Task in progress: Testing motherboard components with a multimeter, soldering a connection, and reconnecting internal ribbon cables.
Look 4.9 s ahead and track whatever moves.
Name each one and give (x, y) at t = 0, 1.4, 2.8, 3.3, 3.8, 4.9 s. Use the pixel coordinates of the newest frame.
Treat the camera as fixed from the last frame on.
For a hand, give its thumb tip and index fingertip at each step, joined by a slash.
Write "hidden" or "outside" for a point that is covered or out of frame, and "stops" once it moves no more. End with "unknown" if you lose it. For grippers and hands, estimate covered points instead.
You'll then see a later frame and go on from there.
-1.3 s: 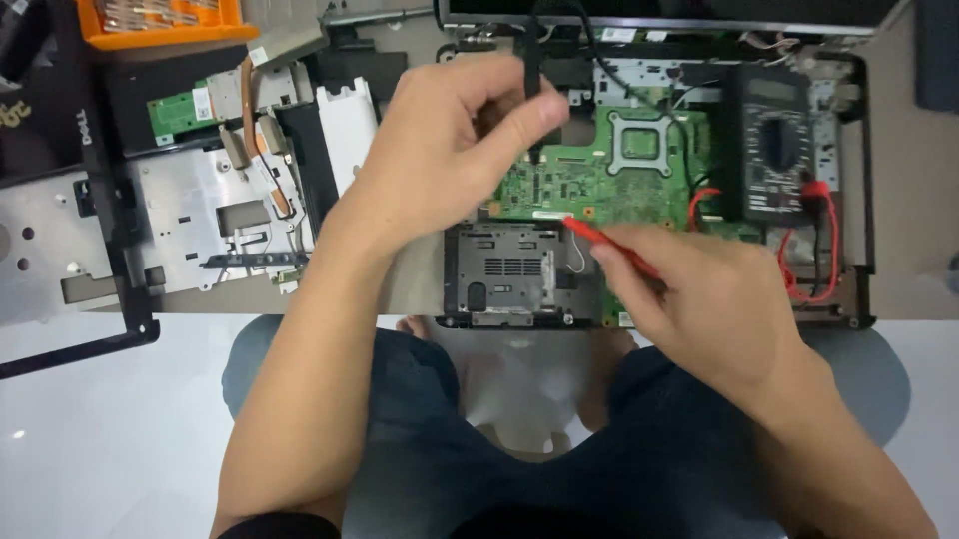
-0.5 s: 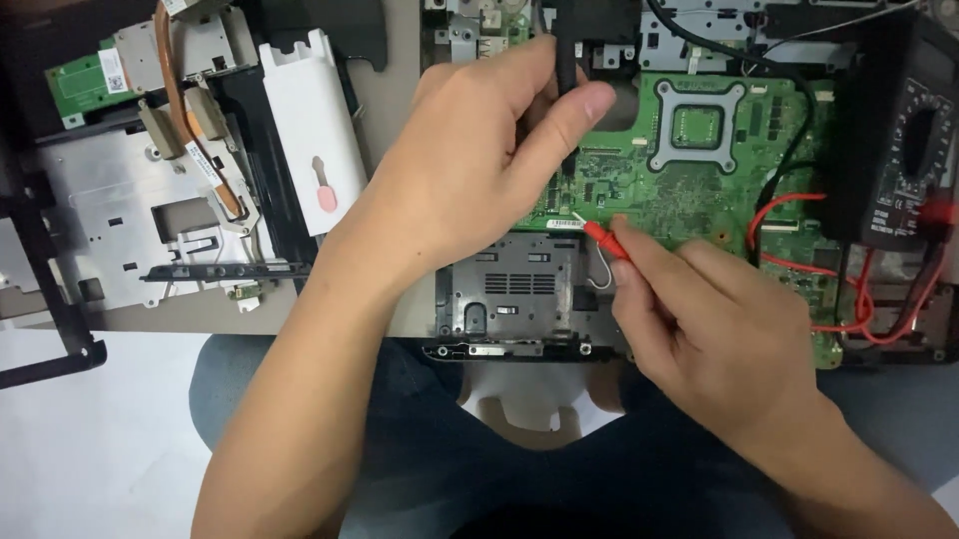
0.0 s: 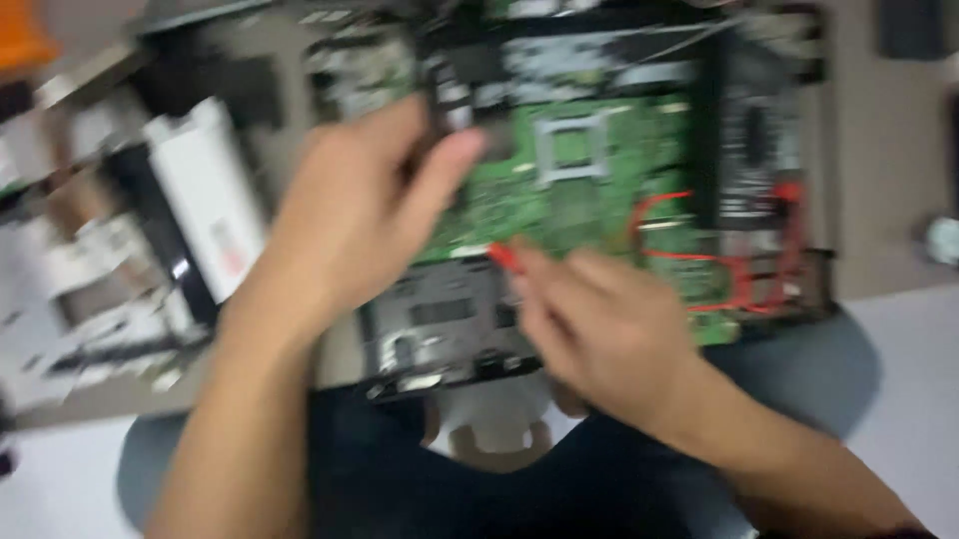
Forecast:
red multimeter probe: (509, 262) (541, 270) (530, 256) (512, 259) (519, 260) (521, 256)
black multimeter probe: (435, 112) (437, 116) (451, 99) (438, 115) stops
left hand: (470, 148)/(423, 179) (481, 145)/(463, 159) (483, 139)/(435, 177) (471, 145)/(454, 159) (472, 143)/(464, 150) (476, 152)/(459, 165)
right hand: (531, 285)/(515, 241) (553, 292)/(553, 248) (548, 284)/(539, 237) (534, 282)/(525, 241) (540, 280)/(532, 241) (538, 279)/(534, 237)

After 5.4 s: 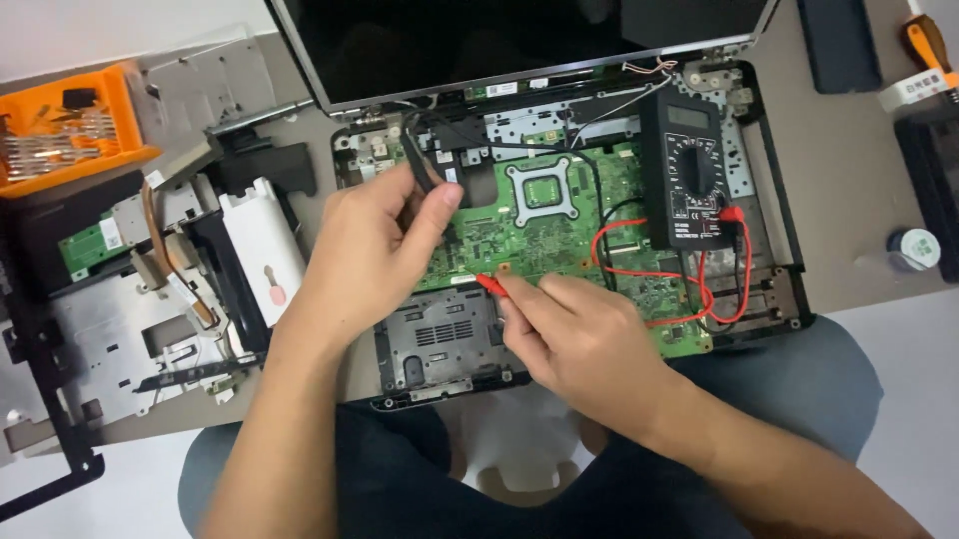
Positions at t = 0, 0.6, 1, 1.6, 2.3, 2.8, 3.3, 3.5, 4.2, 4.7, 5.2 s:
red multimeter probe: (493, 286) (492, 285) (501, 283) (502, 284) (500, 283) (499, 282) (500, 285) (500, 284) (502, 284) (630, 255) (896, 132)
black multimeter probe: (421, 174) (424, 173) (423, 174) (424, 174) (424, 175) (423, 175) (424, 173) (423, 173) (424, 173) (429, 171) (637, 229)
black digital multimeter: (692, 169) (692, 169) (692, 169) (692, 169) (692, 169) (692, 169) (692, 169) (692, 169) (692, 169) (692, 169) (752, 151)
left hand: (447, 199)/(447, 195) (449, 199)/(446, 204) (451, 199)/(448, 204) (452, 197)/(440, 216) (455, 199)/(435, 226) (450, 198)/(441, 215) (452, 196)/(447, 200) (452, 196)/(446, 213) (455, 198)/(443, 218) (465, 196)/(452, 230) (668, 276)/(611, 311)
right hand: (516, 306)/(500, 273) (513, 304)/(500, 268) (514, 301)/(503, 269) (515, 302)/(504, 270) (511, 303)/(503, 269) (512, 302)/(501, 270) (514, 303)/(504, 270) (513, 303)/(502, 271) (514, 301)/(503, 269) (622, 277)/(621, 264) (683, 183)/(768, 160)

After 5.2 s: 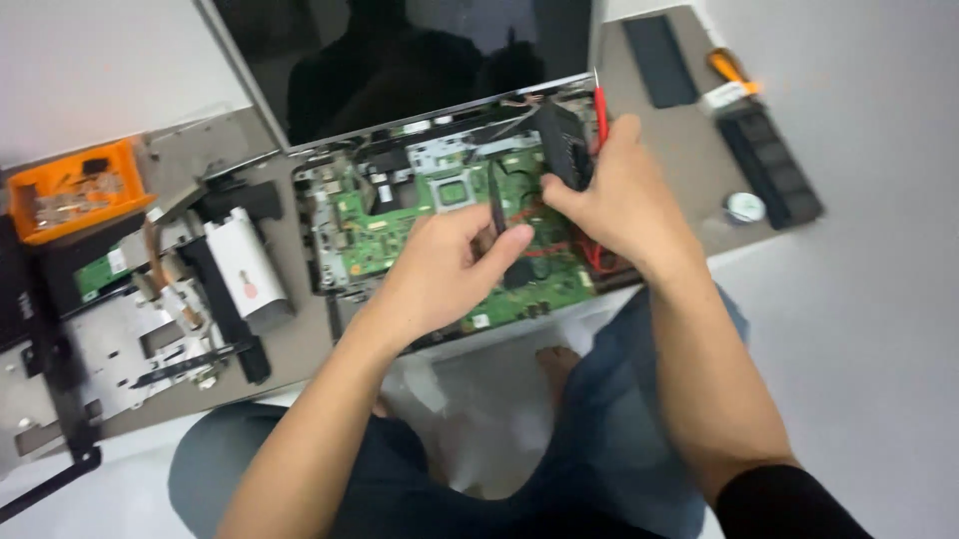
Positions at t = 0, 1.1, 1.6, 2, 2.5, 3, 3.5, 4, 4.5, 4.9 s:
red multimeter probe: (601, 114) (624, 136) stops
black multimeter probe: (496, 202) (608, 92) stops
black digital multimeter: (565, 145) (658, 58) (695, 61) stops
green laptop motherboard: (465, 225) (465, 225) (465, 225) (453, 229) (436, 230) (434, 232) (435, 233) (429, 238) stops
left hand: (518, 228)/(491, 262) (545, 96)/(543, 92) (394, 278)/(371, 211) (402, 255)/(414, 182) (394, 263)/(398, 183) (394, 261)/(392, 191) (390, 259)/(394, 200) (386, 264)/(396, 209) (385, 263)/(391, 208) (395, 266)/(394, 217)
right hand: (548, 180)/(604, 157) (634, 71)/(692, 42) (633, 162)/(639, 147) (644, 149)/(650, 133) (549, 252)/(546, 222) (548, 257)/(551, 235) (545, 256)/(545, 240) (540, 265)/(542, 252) (537, 269)/(536, 256) (537, 275)/(536, 252)

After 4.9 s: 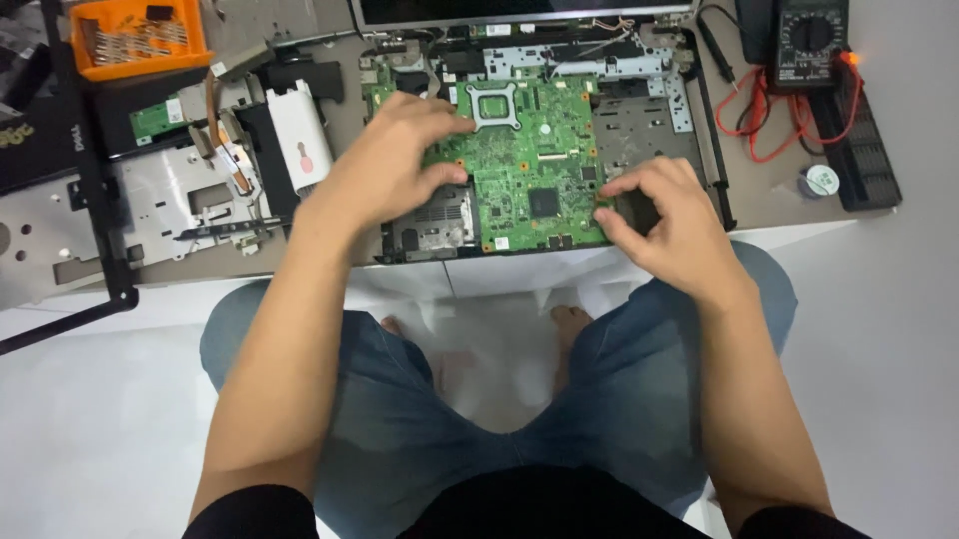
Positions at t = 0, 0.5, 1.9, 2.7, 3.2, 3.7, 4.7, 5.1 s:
green laptop motherboard: (502, 150) (494, 150) (441, 143) (427, 135) (432, 137) (440, 139) (472, 143) (467, 141)
gray display cable with blue tab: hidden (421, 88) (390, 62) (416, 12) (388, 30) (391, 56) (407, 104) (407, 104)
left hand: (460, 180)/(472, 127) (405, 100)/(395, 63) (350, 105)/(351, 87) (384, 132)/(353, 83) (362, 125)/(355, 96) (375, 123)/(363, 101) (420, 174)/(367, 87) (414, 181)/(363, 85)
right hand: (604, 218)/(609, 193) (604, 218)/(606, 191) (432, 46)/(411, 31) (432, 0)/(434, 10) (414, 57)/(414, 50) (411, 71)/(406, 58) (588, 135)/(603, 121) (573, 136)/(586, 128)

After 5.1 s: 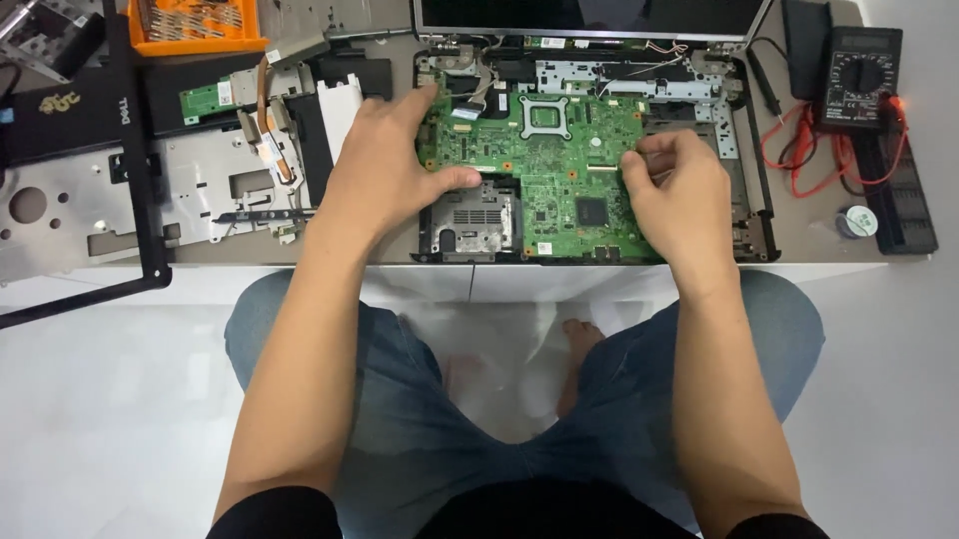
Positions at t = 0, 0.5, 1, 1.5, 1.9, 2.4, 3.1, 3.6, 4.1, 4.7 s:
left hand: (469, 188)/(432, 87) (457, 188)/(424, 95) (437, 136)/(405, 108) (423, 137)/(401, 132) (428, 132)/(410, 125) (446, 156)/(414, 142) (592, 222)/(567, 143) (588, 220)/(565, 148) (583, 217)/(567, 141) (578, 136)/(551, 93)
right hand: (635, 161)/(647, 155) (628, 162)/(644, 145) (589, 177)/(642, 146) (594, 179)/(644, 143) (598, 175)/(639, 149) (599, 176)/(635, 141) (612, 172)/(627, 151) (617, 164)/(629, 144) (640, 100)/(629, 91) (624, 99)/(604, 82)

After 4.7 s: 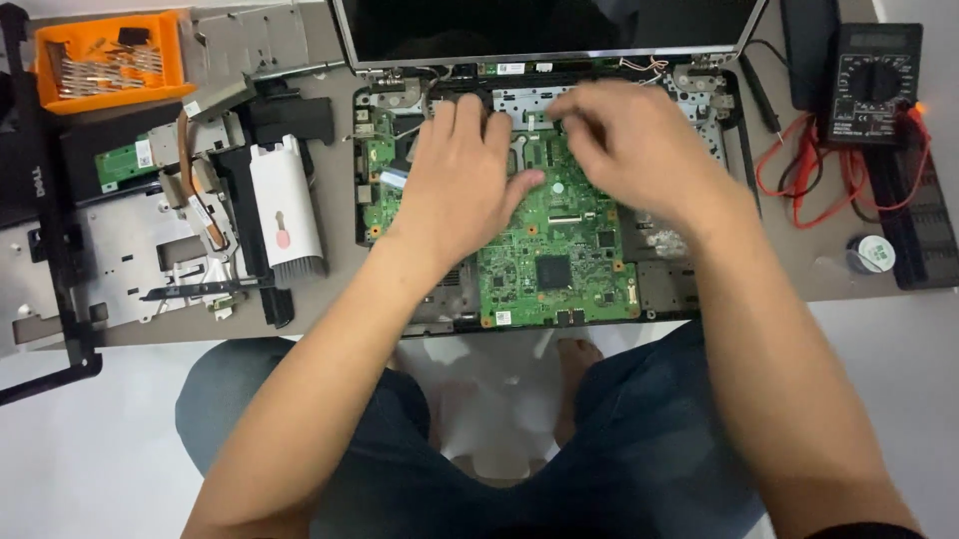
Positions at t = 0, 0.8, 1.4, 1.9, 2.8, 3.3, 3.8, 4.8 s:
white plastic device with pink sticker: (285, 208) (285, 208) (285, 208) (285, 208) (297, 176) (304, 147) stops
left hand: (536, 168)/(498, 125) (532, 169)/(490, 125) (539, 160)/(507, 106) (314, 184)/(283, 181) (295, 123)/(296, 94) (477, 119)/(497, 91) (487, 113)/(486, 108) (479, 110)/(470, 114)
right hand: (580, 129)/(556, 111) (544, 116)/(527, 102) (615, 129)/(633, 105) (612, 176)/(639, 178) (600, 185)/(621, 203) (594, 189)/(617, 205) (595, 192)/(620, 208) (591, 197)/(618, 206)

